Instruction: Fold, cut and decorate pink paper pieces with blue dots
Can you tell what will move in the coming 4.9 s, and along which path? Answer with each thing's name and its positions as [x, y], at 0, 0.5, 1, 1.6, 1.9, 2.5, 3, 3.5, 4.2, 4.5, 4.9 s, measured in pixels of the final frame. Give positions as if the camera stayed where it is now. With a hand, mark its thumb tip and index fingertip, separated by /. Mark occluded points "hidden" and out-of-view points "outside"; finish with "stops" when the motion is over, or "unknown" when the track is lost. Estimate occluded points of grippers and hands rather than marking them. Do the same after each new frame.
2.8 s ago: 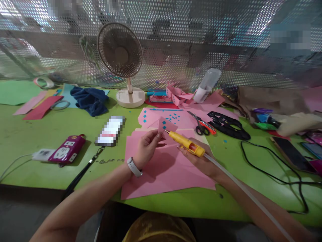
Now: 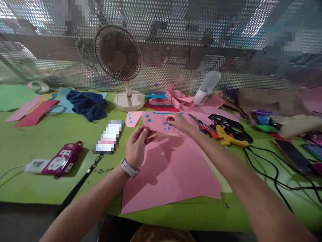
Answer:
folded pink paper piece with blue diamonds: [142, 120] [144, 121] [144, 121] [150, 125] [150, 125] [150, 126] [153, 129] [154, 132] stops
tiny blue paper diamond: hidden hidden hidden [177, 121] [180, 125] [183, 129] [172, 134] [167, 136] [167, 134] [166, 134] [164, 136]
left hand: [149, 128]/[149, 127] [150, 129]/[151, 128] [151, 129]/[151, 129] [156, 133]/[156, 133] [157, 134]/[157, 133] [158, 135]/[158, 135] [161, 138]/[161, 140] [163, 140]/[161, 142] [162, 140]/[160, 141] stops
right hand: [169, 122]/[166, 122] [168, 123]/[167, 123] [170, 122]/[169, 122] [178, 121]/[178, 119] [184, 126]/[182, 122] [184, 129]/[185, 127] [173, 135]/[173, 135] [169, 137]/[167, 135] [174, 140]/[168, 131] [169, 145]/[165, 134] [168, 147]/[162, 136]

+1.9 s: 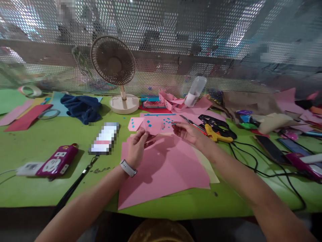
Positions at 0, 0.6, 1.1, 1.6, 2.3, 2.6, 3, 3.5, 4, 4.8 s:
folded pink paper piece with blue diamonds: [144, 124] [144, 125] [147, 127] [148, 130] [147, 130] [146, 129] stops
tiny blue paper diamond: [173, 124] [175, 128] [164, 132] [160, 134] [160, 132] [159, 133] [157, 135] stops
left hand: [150, 132]/[151, 132] [151, 133]/[152, 134] [154, 135]/[155, 138] [156, 137]/[155, 140] [155, 136]/[154, 139] [154, 135]/[153, 137] stops
right hand: [175, 125]/[174, 122] [175, 128]/[177, 126] [165, 133]/[165, 133] [162, 135]/[161, 134] [166, 137]/[160, 129] [162, 142]/[158, 133] [161, 144]/[156, 134] [164, 142]/[157, 136] [163, 146]/[157, 140] [162, 146]/[157, 141]

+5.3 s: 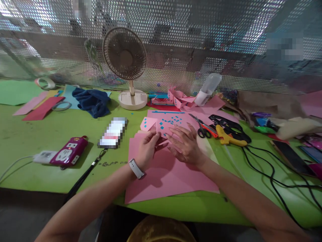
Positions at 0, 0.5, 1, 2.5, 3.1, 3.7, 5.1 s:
folded pink paper piece with blue diamonds: [154, 126] [156, 126] [156, 125] [161, 124] [160, 126] [160, 127] [160, 131]
tiny blue paper diamond: [165, 134] [164, 136] [165, 136] [168, 136] [168, 137] [169, 137] [168, 141]
left hand: [163, 133]/[160, 135] [165, 134]/[164, 134] [166, 134]/[164, 134] [169, 138]/[167, 135] [170, 138]/[168, 137] [171, 138]/[167, 137] [173, 141]/[170, 142]
right hand: [169, 146]/[165, 137] [170, 145]/[165, 137] [171, 142]/[168, 139] [173, 138]/[170, 140] [173, 137]/[171, 139] [173, 137]/[171, 139] [174, 133]/[175, 135]

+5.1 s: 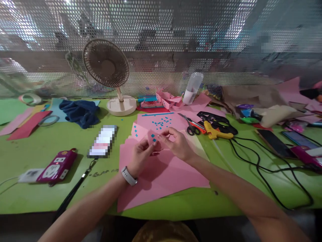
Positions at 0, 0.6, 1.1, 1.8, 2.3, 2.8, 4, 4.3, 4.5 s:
folded pink paper piece with blue diamonds: [146, 135] [145, 136] [153, 137] [163, 138] [159, 112] [153, 98] [148, 97] [149, 103] [149, 103]
tiny blue paper diamond: [154, 143] [159, 143] [164, 143] [176, 142] [170, 116] [157, 100] hidden hidden hidden
left hand: [159, 143]/[158, 144] [159, 143]/[158, 143] [153, 138]/[155, 140] [149, 133]/[148, 141] [145, 130]/[151, 134] [149, 131]/[153, 137] [153, 137]/[156, 141] [155, 137]/[158, 142] [157, 137]/[159, 142]
right hand: [160, 135]/[161, 137] [159, 135]/[160, 136] [167, 135]/[168, 137] [178, 134]/[178, 136] [173, 108]/[173, 111] [163, 99]/[162, 97] [147, 106]/[146, 101] [150, 111]/[150, 106] [162, 112]/[160, 110]

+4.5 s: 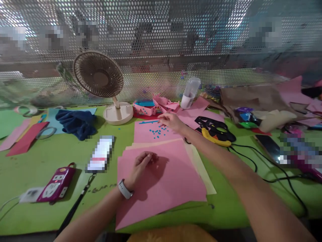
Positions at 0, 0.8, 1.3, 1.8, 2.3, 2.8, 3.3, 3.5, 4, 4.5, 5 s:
left hand: [153, 154]/[156, 157] [162, 164]/[164, 163] [168, 208]/[173, 202] [157, 192]/[146, 199] [151, 178]/[152, 158] [152, 185]/[157, 163] [154, 192]/[159, 168] unknown
right hand: [159, 122]/[156, 119] [184, 201]/[174, 186] [181, 196]/[181, 192] [178, 203]/[168, 174] [171, 196]/[160, 168] [170, 194]/[160, 168] [173, 194]/[162, 167] [178, 195]/[167, 168] [178, 197]/[168, 169] [177, 190]/[167, 165] [178, 192]/[168, 166]

